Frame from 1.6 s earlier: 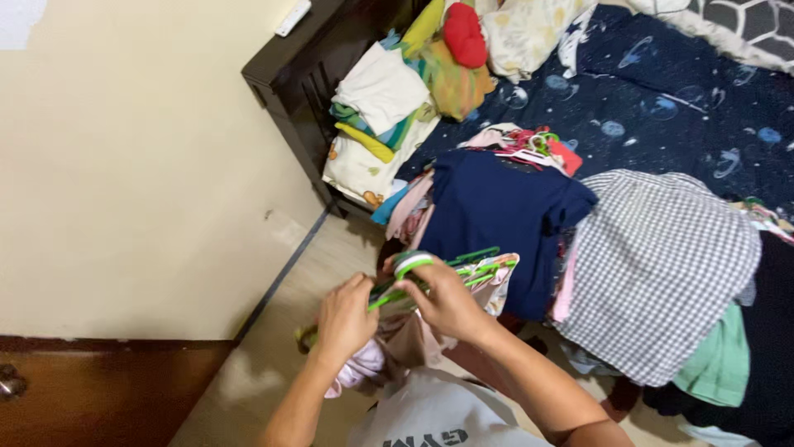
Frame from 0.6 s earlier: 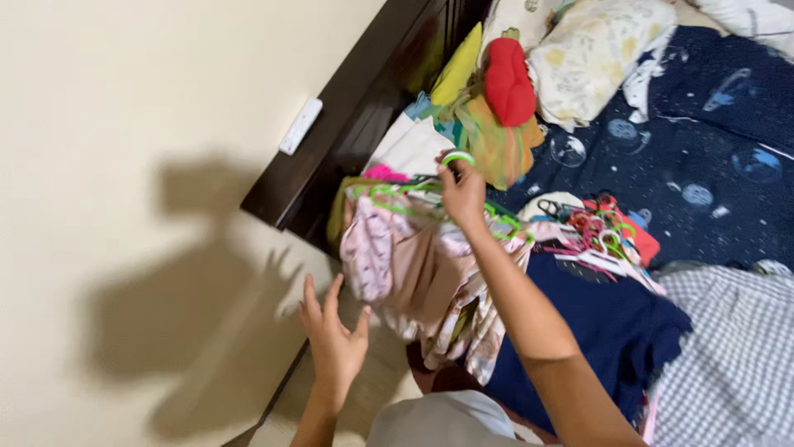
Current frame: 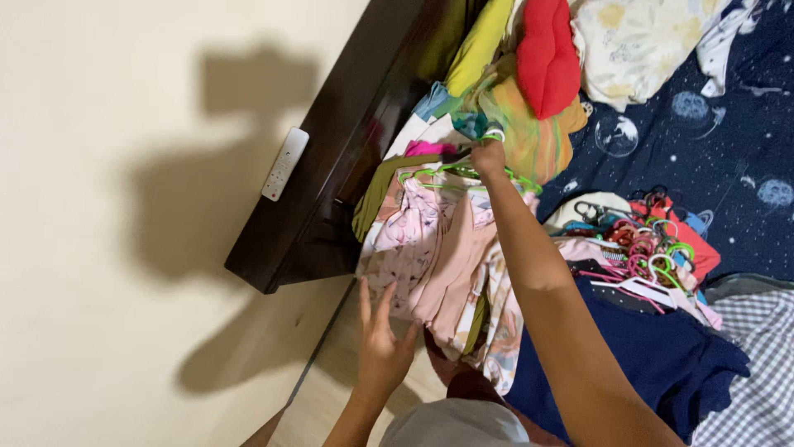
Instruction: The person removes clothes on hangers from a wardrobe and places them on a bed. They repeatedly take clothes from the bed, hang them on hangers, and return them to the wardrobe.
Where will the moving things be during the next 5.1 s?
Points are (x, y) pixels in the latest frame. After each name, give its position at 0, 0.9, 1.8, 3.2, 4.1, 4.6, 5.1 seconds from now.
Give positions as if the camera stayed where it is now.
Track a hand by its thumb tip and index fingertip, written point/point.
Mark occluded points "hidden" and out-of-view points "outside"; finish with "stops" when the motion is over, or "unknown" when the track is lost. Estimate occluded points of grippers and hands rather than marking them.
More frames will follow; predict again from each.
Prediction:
bunch of pink and floral clothes on green hangers: (440, 255) (412, 256) (412, 256) hidden hidden hidden hidden
left hand: (417, 326)/(392, 286) (417, 352)/(401, 303) outside outside unknown
right hand: (474, 143)/(477, 144) (453, 301)/(460, 282) outside outside unknown

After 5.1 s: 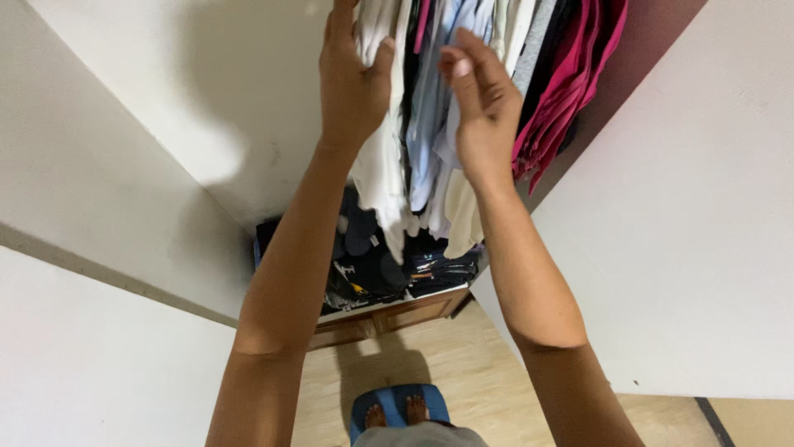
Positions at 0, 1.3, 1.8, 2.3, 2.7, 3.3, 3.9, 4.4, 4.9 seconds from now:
bunch of white shirts on pink and white hangers: (382, 143) (386, 169) (380, 172) (401, 161) (356, 178) (314, 287) (287, 342) outside outside
left hand: (387, 40)/outside (403, 11)/(389, 17) (398, 25)/(378, 40) (408, 48)/(388, 27) (364, 221)/(341, 195) (293, 356)/(282, 334) outside outside outside
right hand: (455, 67)/(457, 32) (434, 9)/outside (442, 3)/outside outside (351, 187)/(348, 142) (311, 269)/(318, 225) (295, 387)/(293, 343) outside outside

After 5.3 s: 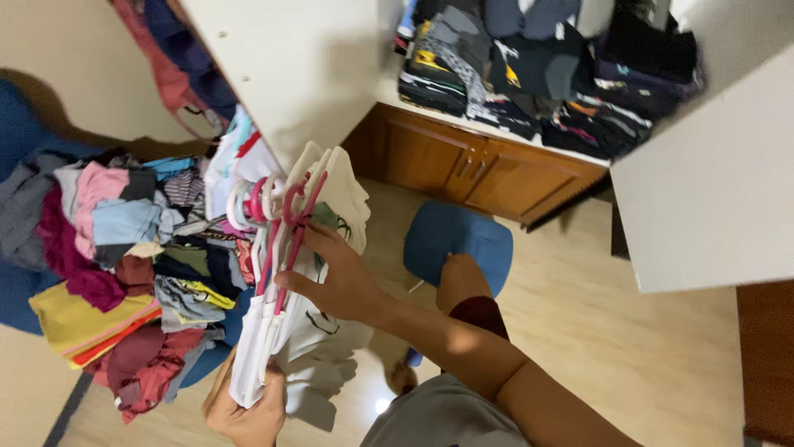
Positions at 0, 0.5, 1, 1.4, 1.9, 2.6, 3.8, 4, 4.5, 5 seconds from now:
bunch of white shirts on pink and white hangers: (292, 273) (231, 361) outside outside outside outside outside outside outside outside
left hand: (265, 361)/(252, 340) (235, 433)/(210, 413) outside outside outside outside outside outside outside outside
right hand: (281, 282)/(287, 236) (253, 304)/(266, 280) outside outside outside outside outside outside outside outside

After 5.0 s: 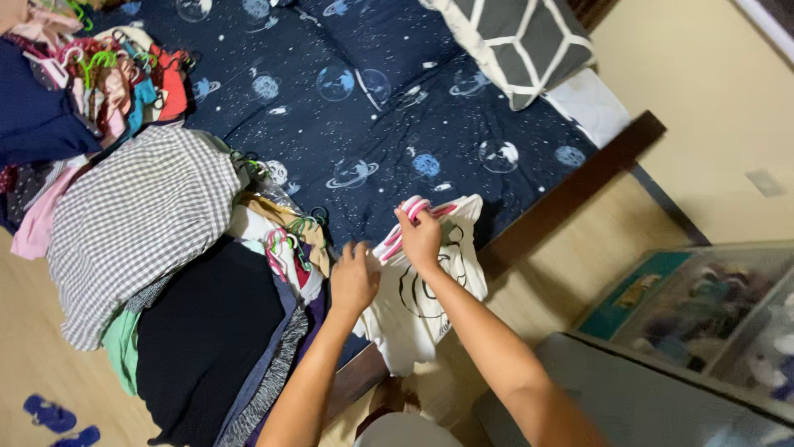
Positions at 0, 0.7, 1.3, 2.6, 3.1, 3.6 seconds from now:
bunch of white shirts on pink and white hangers: (422, 273) (417, 234) (414, 227) (402, 226) (396, 235) (391, 242)
left hand: (377, 275)/(363, 243) (368, 267)/(344, 238) (408, 238)/(390, 231) (360, 208)/(348, 193) (379, 237)/(378, 239) (362, 201)/(364, 199)
right hand: (397, 211)/(403, 208) (397, 159)/(404, 164) (433, 202)/(436, 195) (447, 200)/(443, 195) (430, 200)/(427, 193) (397, 189)/(405, 198)

